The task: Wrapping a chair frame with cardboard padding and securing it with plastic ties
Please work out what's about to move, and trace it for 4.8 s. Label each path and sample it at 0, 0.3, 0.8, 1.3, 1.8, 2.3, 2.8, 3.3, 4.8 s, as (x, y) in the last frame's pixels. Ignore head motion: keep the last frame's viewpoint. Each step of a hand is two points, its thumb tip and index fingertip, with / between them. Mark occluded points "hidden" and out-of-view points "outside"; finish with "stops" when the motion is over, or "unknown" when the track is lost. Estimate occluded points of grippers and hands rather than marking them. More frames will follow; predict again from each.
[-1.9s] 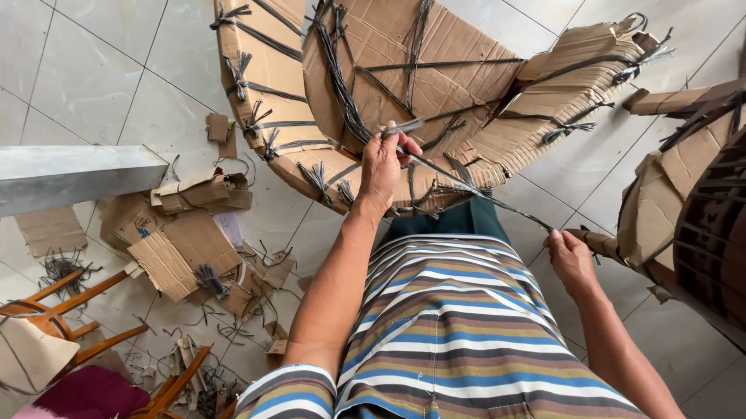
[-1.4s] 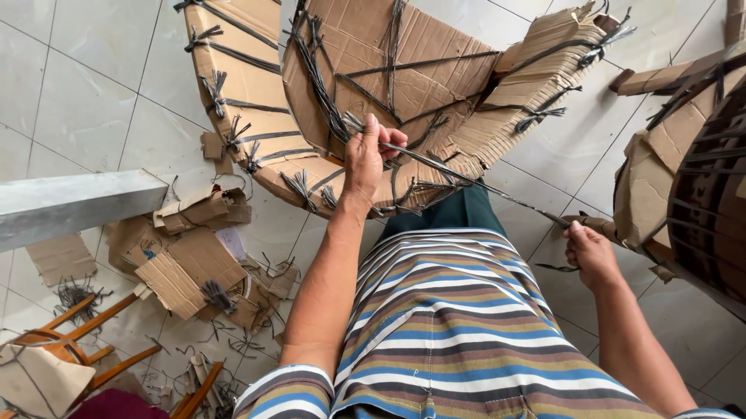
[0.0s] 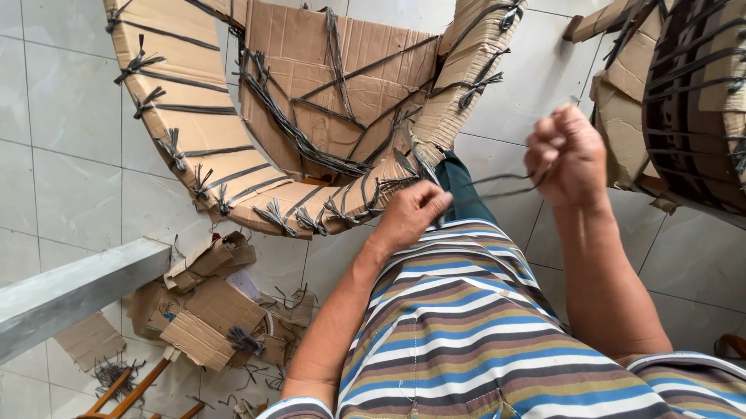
dark grey plastic tie: (501, 186) (455, 226) (527, 173) (494, 128) (431, 92) (422, 46) (513, 48) (488, 25) (497, 1)
left hand: (448, 197)/(445, 206) (472, 165)/(468, 157) (430, 135)/(427, 142) (423, 90)/(425, 95) (439, 89)/(443, 103) (386, 24)/(389, 39) (456, 19)/(449, 43) outside/(499, 14) (505, 32)/(494, 57)
right hand: (558, 108)/(563, 121) (455, 174)/(462, 174) (622, 171)/(628, 175) (511, 113)/(512, 116) (487, 109)/(489, 120) (517, 83)/(512, 100) (549, 54)/(550, 63) (480, 51)/(481, 58) outside

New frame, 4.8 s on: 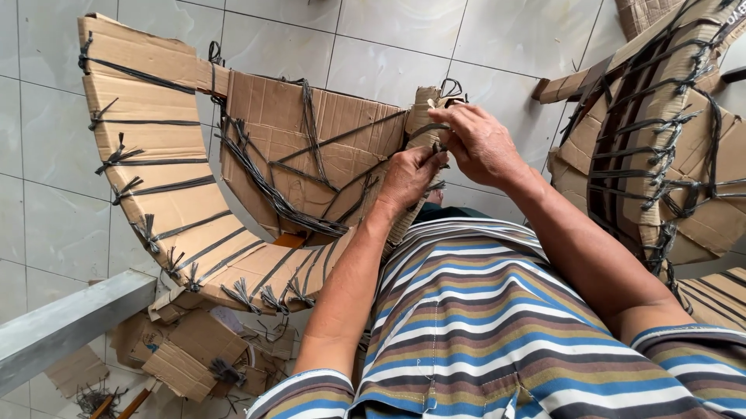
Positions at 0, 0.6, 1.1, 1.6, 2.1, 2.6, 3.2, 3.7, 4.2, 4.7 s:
dark grey plastic tie: (434, 134) (426, 151) (416, 163) (430, 156) (459, 162) (433, 135) (424, 140) (429, 145) stops
left hand: (444, 155)/(436, 172) (421, 137)/(420, 158) (405, 134)/(407, 130) (424, 157)/(419, 166) (436, 145)/(437, 160) (443, 157)/(440, 157) (436, 144)/(434, 146) (431, 159)/(421, 134) (426, 159)/(425, 140) (435, 160)/(430, 153)
right hand: (439, 132)/(429, 115) (428, 160)/(429, 145) (423, 162)/(426, 164) (438, 155)/(438, 155) (492, 162)/(492, 171) (452, 119)/(438, 112) (447, 154)/(442, 152) (437, 150)/(436, 145) (436, 159)/(434, 159) (437, 154)/(435, 159)

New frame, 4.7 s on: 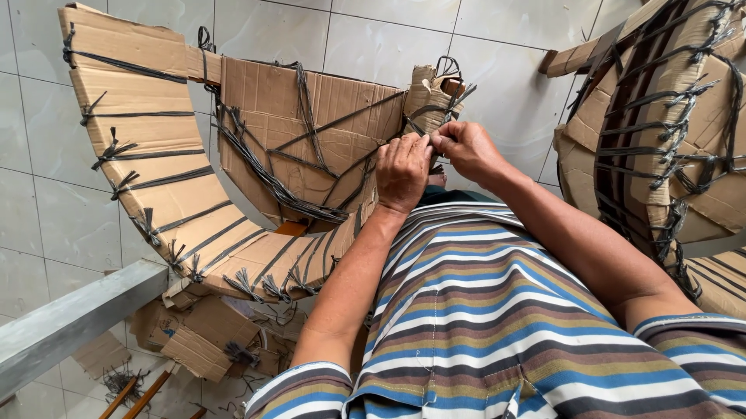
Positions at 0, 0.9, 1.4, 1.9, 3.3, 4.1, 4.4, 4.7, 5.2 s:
dark grey plastic tie: hidden hidden hidden (349, 193) (308, 248) (428, 275) (479, 274) (487, 248) (412, 180)
left hand: (431, 145)/(426, 138) (342, 208)/(336, 206) (304, 243)/(310, 252) (289, 240)/(296, 249) (275, 213)/(303, 218) (416, 274)/(416, 270) (375, 206)/(378, 200) (380, 197)/(378, 196) (386, 182)/(385, 186)
right hand: (434, 138)/(433, 143) (507, 108)/(501, 109) (339, 128)/(341, 137) (369, 171)/(360, 172) (344, 284)/(340, 284) (448, 214)/(436, 212) (537, 229)/(525, 223) (494, 226)/(497, 223) (410, 197)/(403, 192)

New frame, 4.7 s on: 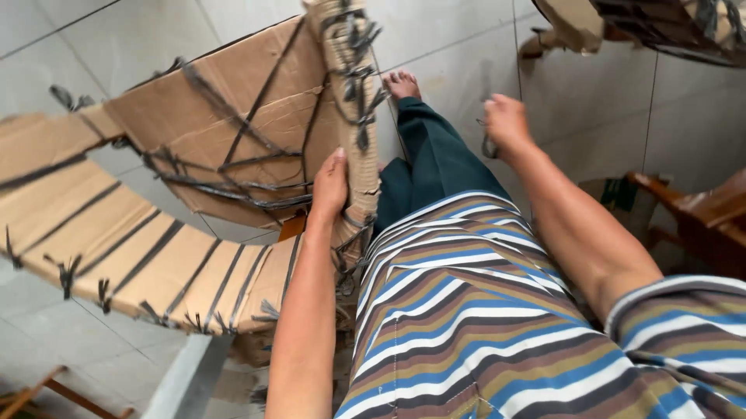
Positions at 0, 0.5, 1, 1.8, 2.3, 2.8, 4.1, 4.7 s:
dark grey plastic tie: (488, 134) (371, 108) (351, 136) (372, 158) (371, 149) (359, 158) (344, 161) (352, 159)
left hand: (342, 153)/(342, 151) (342, 130)/(346, 132) (327, 125)/(338, 130) (315, 162)/(326, 171) (370, 165)/(372, 160) (360, 163)/(357, 170) (337, 139)/(339, 138) (339, 169)/(339, 176)
right hand: (485, 102)/(487, 97) (379, 126)/(370, 125) (344, 140)/(343, 147) (405, 160)/(408, 166) (368, 175)/(381, 173) (373, 160)/(364, 143) (350, 169)/(348, 167) (365, 148)/(363, 149)

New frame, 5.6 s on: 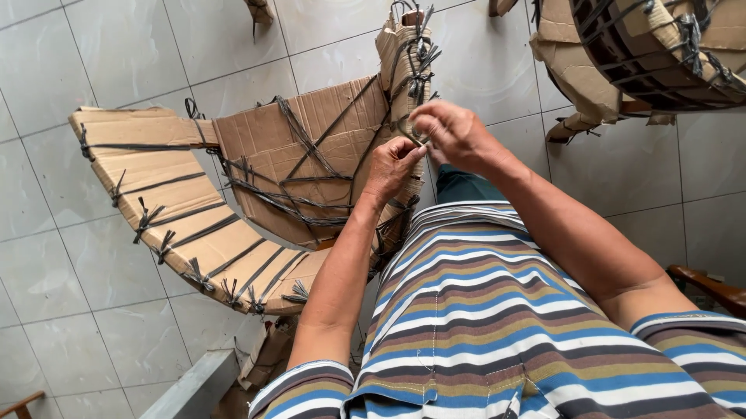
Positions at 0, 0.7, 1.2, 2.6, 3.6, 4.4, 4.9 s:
dark grey plastic tie: (413, 137) (403, 135) (411, 140) (420, 151) hidden hidden (419, 137)
dark grey plastic tie: hidden hidden hidden hidden (325, 225) (347, 217) (322, 214)
left hand: (425, 149)/(423, 151) (415, 138)/(412, 136) (415, 153)/(401, 130) (404, 158)/(403, 158) (320, 226)/(322, 237) (329, 201)/(327, 202) (358, 230)/(358, 228)
right hand: (416, 127)/(409, 125) (416, 150)/(418, 142) (419, 141)/(418, 140) (430, 140)/(435, 145) (360, 172)/(363, 161) (363, 166)/(366, 155) (349, 199)/(353, 184)

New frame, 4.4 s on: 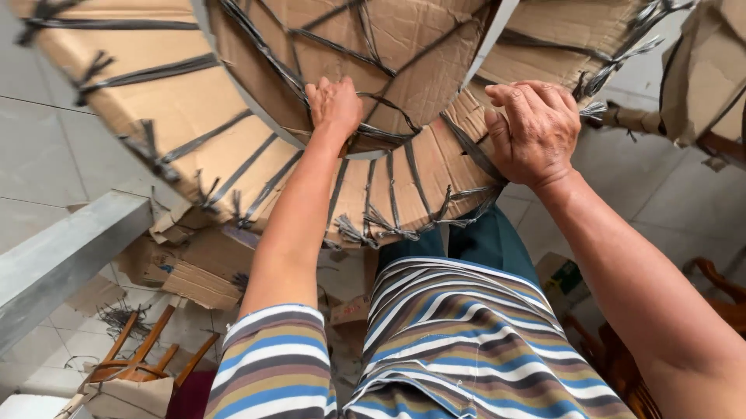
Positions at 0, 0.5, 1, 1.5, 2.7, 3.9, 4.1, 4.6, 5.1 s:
dark grey plastic tie: (367, 128) (404, 163) (448, 223) (520, 221) (443, 107) (550, 176) (552, 183) (548, 158) (547, 158)
left hand: (352, 98)/(348, 97) (452, 212)/(453, 210) (421, 153)/(436, 157) (401, 166)/(420, 172) (438, 100)/(438, 106) (516, 151)/(510, 171) (560, 189)/(548, 195) (546, 169)/(563, 150) (536, 139)/(544, 137)
right hand: (486, 111)/(491, 92) (456, 160)/(454, 129) (477, 247)/(470, 217) (611, 253)/(595, 266) (551, 142)/(546, 149) (553, 177)/(548, 181) (552, 181)/(548, 163) (542, 151)/(527, 156) (568, 176)/(566, 162)

